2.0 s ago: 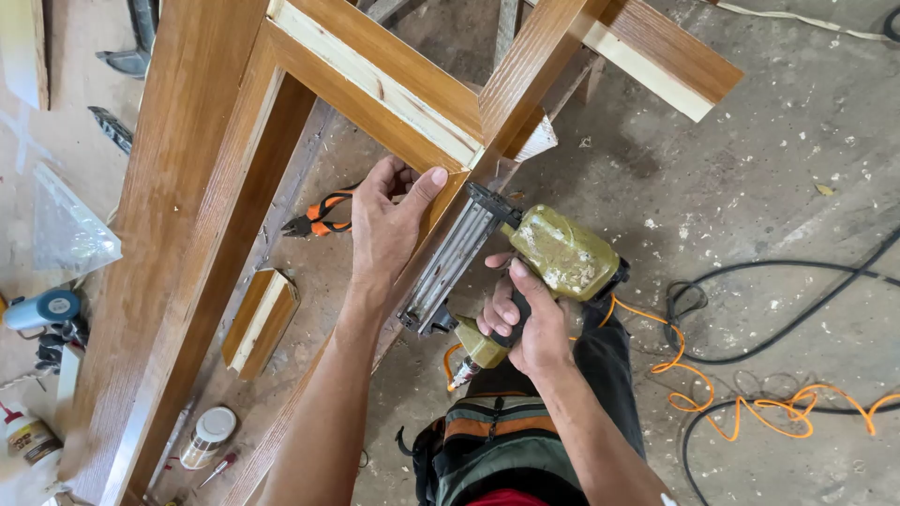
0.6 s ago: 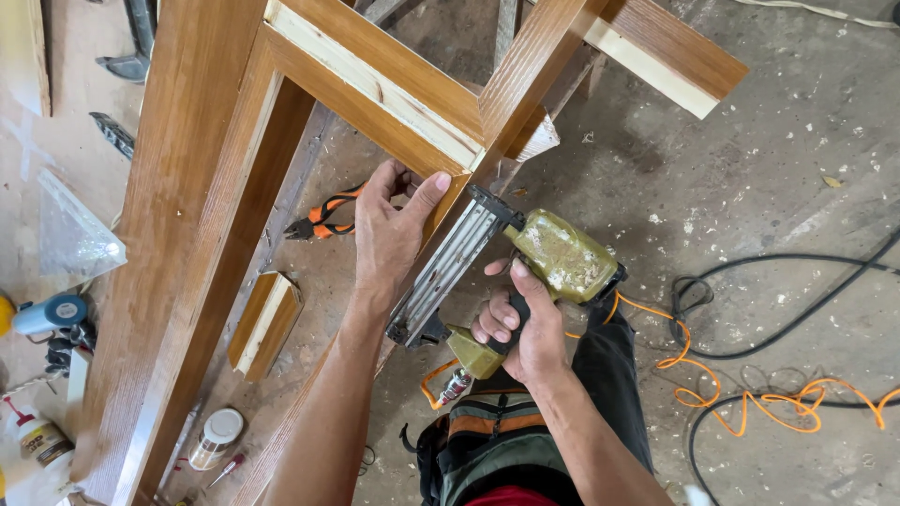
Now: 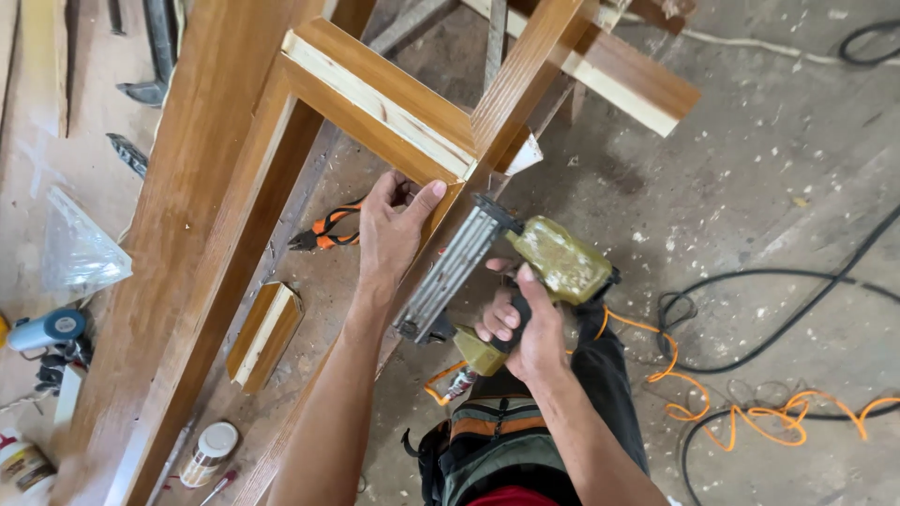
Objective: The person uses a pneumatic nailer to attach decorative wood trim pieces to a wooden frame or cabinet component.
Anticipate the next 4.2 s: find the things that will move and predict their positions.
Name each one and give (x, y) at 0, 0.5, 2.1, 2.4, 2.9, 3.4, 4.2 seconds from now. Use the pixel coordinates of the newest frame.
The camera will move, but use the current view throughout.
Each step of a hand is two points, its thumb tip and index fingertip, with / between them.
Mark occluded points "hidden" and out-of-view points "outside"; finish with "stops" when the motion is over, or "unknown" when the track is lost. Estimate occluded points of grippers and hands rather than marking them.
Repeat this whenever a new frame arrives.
olive-green pneumatic nailer: (523, 274) (639, 318) hidden outside outside outside outside
orange coiled air hose: (724, 419) (797, 446) hidden hidden hidden outside outside
left hand: (440, 184)/(427, 182) (449, 184)/(409, 184) outside outside outside outside outside
right hand: (529, 268)/(496, 268) (632, 308)/(606, 298) unknown

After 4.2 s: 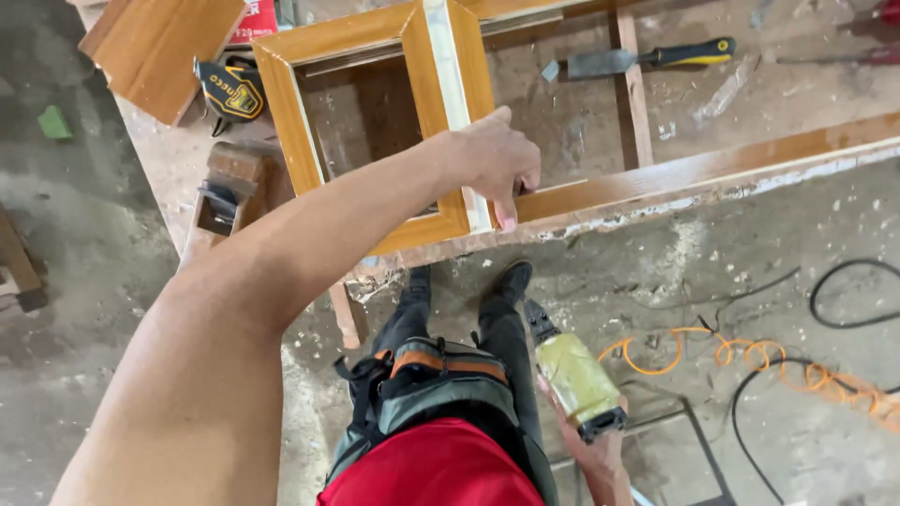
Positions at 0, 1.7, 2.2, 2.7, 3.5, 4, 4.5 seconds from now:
olive-green pneumatic nailer: (575, 377) (893, 24) (845, 23) (812, 23) stops
orange coiled air hose: (731, 351) outside (879, 204) (812, 178) stops
left hand: (504, 234)/(506, 198) (514, 219)/(450, 138) (527, 204)/(427, 158) (519, 207)/(426, 166) (508, 209)/(424, 163) stops
right hand: (547, 386)/(550, 374) outside unknown

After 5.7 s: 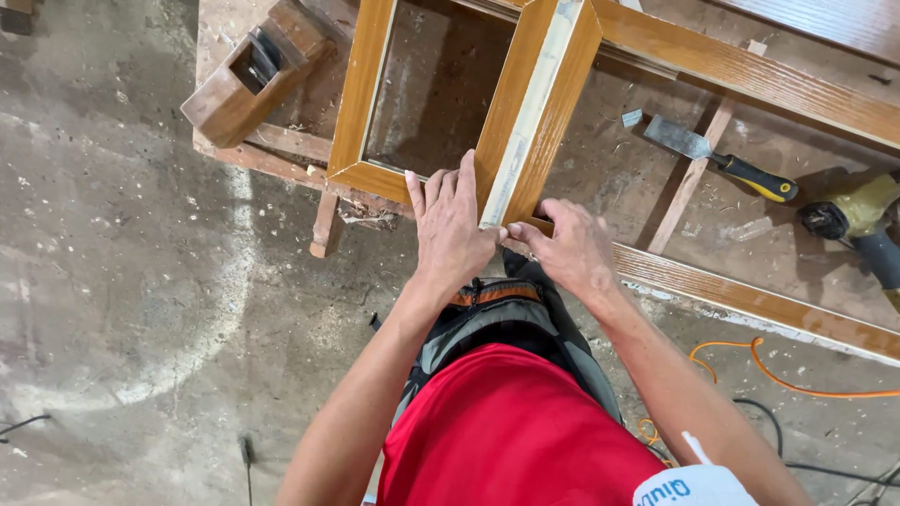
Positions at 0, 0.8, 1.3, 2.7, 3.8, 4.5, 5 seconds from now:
left hand: (503, 233)/(462, 151) (500, 231)/(459, 153) (504, 241)/(460, 145) (468, 226)/(445, 129) (515, 252)/(533, 238) (517, 245)/(561, 209) (518, 245)/(547, 222)
right hand: (511, 228)/(536, 221) (519, 229)/(534, 223) (520, 238)/(546, 216) (519, 249)/(546, 214) (525, 261)/(554, 221) (530, 256)/(569, 214) (672, 289)/(721, 265)

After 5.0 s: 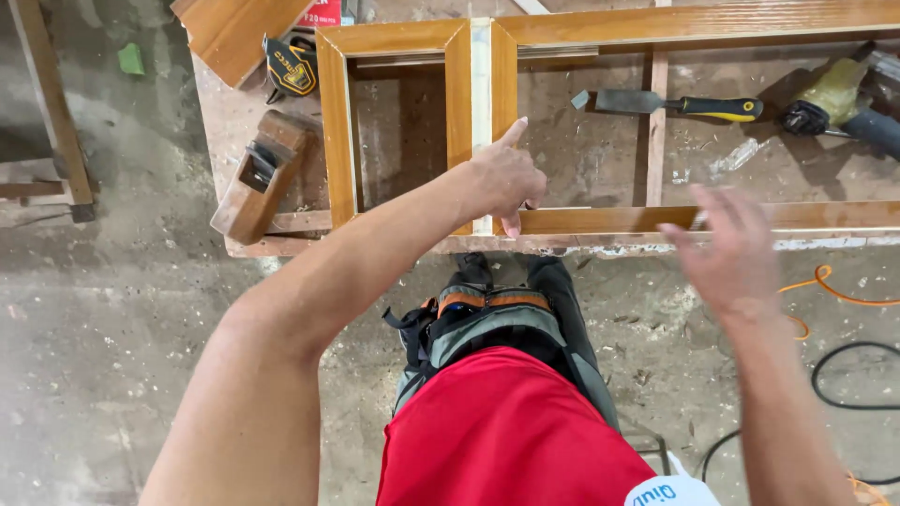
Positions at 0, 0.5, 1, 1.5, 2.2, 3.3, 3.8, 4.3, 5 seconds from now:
olive-green pneumatic nailer: (841, 101) (841, 101) (841, 101) (865, 141) (552, 258) (533, 252) stops
orange coiled air hose: (818, 281) (818, 281) (818, 281) (785, 318) (414, 374) (327, 358) (324, 362) (306, 359) (324, 361)
left hand: (509, 241)/(529, 213) (499, 233)/(528, 202) (514, 241)/(526, 217) (504, 241)/(526, 218) (501, 235)/(523, 200) (513, 227)/(541, 200) (520, 223)/(544, 196) (524, 219)/(555, 197) (516, 222)/(545, 197)
right hand: (663, 232)/(698, 193) outside (861, 142)/outside (856, 181)/(874, 152) (550, 295)/(551, 270) (530, 284)/(533, 265) (529, 283)/(533, 265) (522, 283)/(524, 263) (519, 283)/(534, 284)

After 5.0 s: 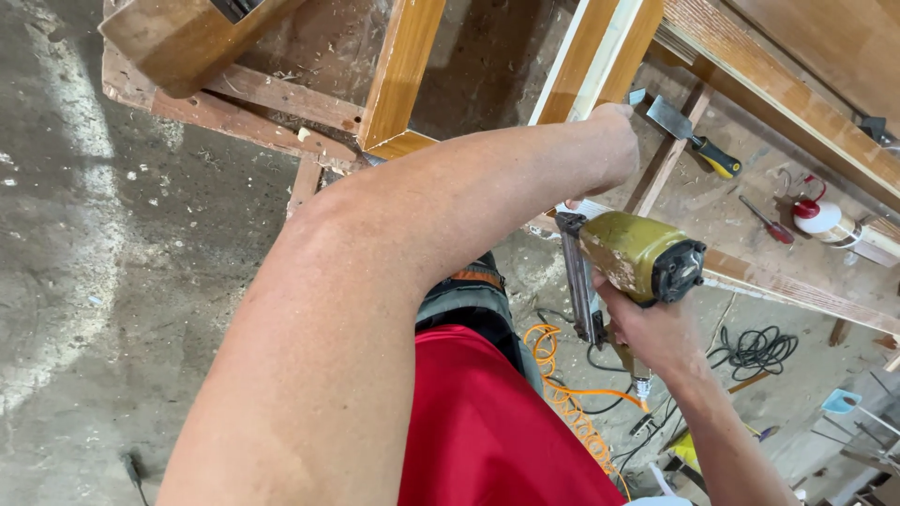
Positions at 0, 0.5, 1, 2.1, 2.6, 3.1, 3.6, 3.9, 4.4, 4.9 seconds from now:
olive-green pneumatic nailer: (633, 260) (634, 257) (635, 256) (624, 254) (613, 319) (547, 370) (531, 379) (497, 345) (485, 307) (483, 301)
orange coiled air hose: (562, 394) (568, 409) (566, 401) (578, 407) (662, 467) (608, 402) (566, 407) (534, 400) (534, 343) (534, 340)
left hand: (561, 199)/(589, 182) (562, 193)/(596, 177) (571, 188)/(598, 174) (563, 197)/(583, 176) (542, 214)/(567, 179) (552, 209)/(555, 176) (547, 199)/(560, 176) (555, 196)/(561, 177) (557, 197)/(561, 165) (568, 207)/(572, 192)
right hand: (597, 279)/(605, 283) (596, 274)/(599, 281) (593, 271)/(601, 282) (591, 277)/(596, 253) (572, 340)/(583, 327) (521, 385)/(527, 387) (499, 383)/(506, 374) (477, 345)/(467, 347) (475, 307)/(475, 280) (476, 300)/(475, 272)

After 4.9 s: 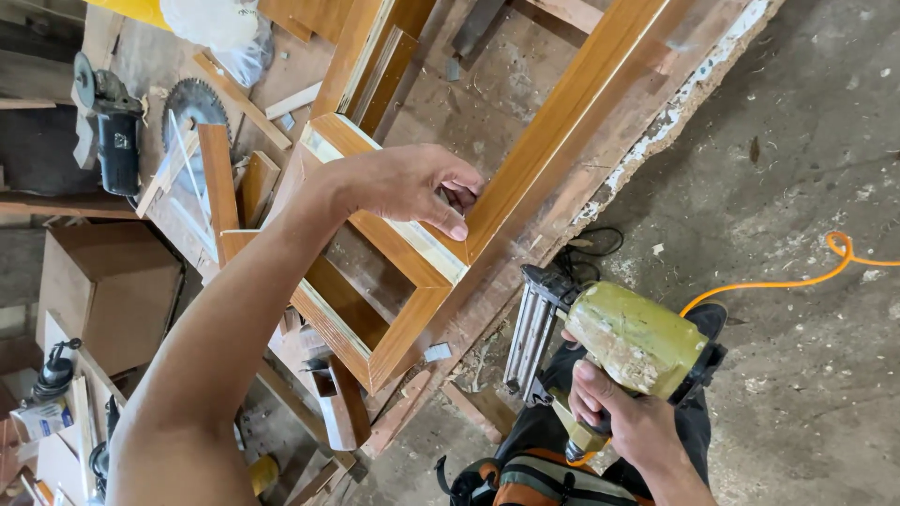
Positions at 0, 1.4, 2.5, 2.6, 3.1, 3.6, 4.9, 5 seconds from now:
olive-green pneumatic nailer: (616, 344) (570, 330) (562, 332) (562, 333) (561, 331) (563, 331) (659, 385) (677, 396)
orange coiled air hose: (830, 264) (766, 300) (741, 311) (740, 312) (724, 324) (722, 326) outside outside
left hand: (465, 238)/(464, 219) (539, 169)/(484, 189) (540, 169)/(486, 189) (540, 170)/(486, 189) (542, 167)/(487, 186) (543, 168)/(488, 189) (541, 164)/(495, 185) (538, 169)/(478, 179)
right hand: (581, 366)/(570, 333) (550, 349)/(527, 328) (538, 347)/(516, 327) (537, 348)/(515, 329) (538, 343)/(515, 334) (536, 344)/(515, 338) (625, 393)/(602, 367) (646, 400)/(621, 374)

